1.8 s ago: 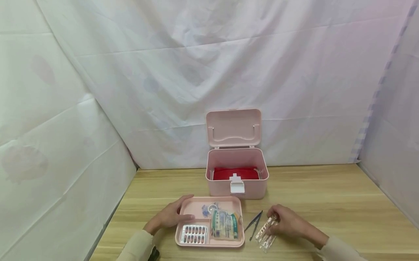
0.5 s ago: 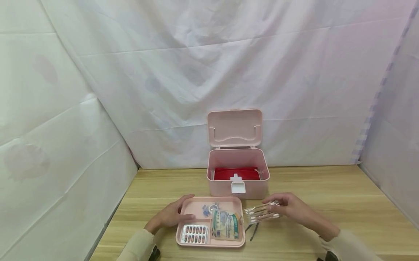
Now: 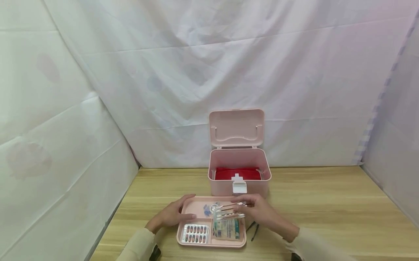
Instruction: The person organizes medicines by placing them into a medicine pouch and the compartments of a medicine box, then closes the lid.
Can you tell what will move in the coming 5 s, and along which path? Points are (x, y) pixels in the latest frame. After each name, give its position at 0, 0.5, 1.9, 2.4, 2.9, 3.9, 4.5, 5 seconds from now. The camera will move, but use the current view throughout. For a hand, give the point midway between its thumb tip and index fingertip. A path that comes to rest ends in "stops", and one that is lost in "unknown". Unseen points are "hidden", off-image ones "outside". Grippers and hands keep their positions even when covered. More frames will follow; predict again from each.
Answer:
clear packet of cotton swabs: (229, 212) (209, 203) (205, 210) stops
right hand: (232, 207) (211, 199) (209, 207) (212, 208) (231, 215) (255, 220) (256, 226) (257, 228)

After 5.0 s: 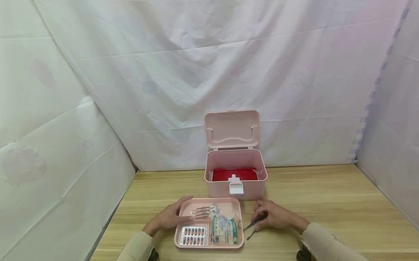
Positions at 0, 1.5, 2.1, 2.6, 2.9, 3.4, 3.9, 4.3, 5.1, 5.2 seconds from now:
blue tweezers: (255, 225) (229, 214) (202, 209) (201, 206) (202, 208) (203, 209) stops
right hand: (255, 228) (233, 219) (203, 213) (200, 210) (202, 212) (204, 214) (215, 214) (236, 212) (237, 217) (236, 217)

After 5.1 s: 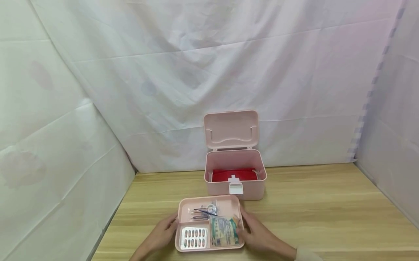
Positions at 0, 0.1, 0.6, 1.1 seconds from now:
left hand: (180, 217) (180, 216) (174, 213) (173, 208)

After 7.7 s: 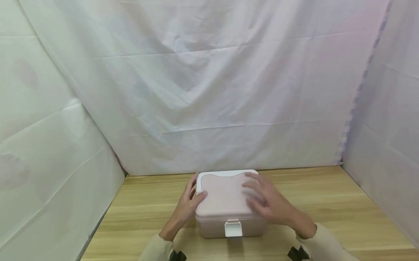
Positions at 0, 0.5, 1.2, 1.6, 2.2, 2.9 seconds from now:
left hand: (202, 183) (214, 193) (217, 197) stops
right hand: (244, 195) (226, 230) (224, 224) (225, 227) stops

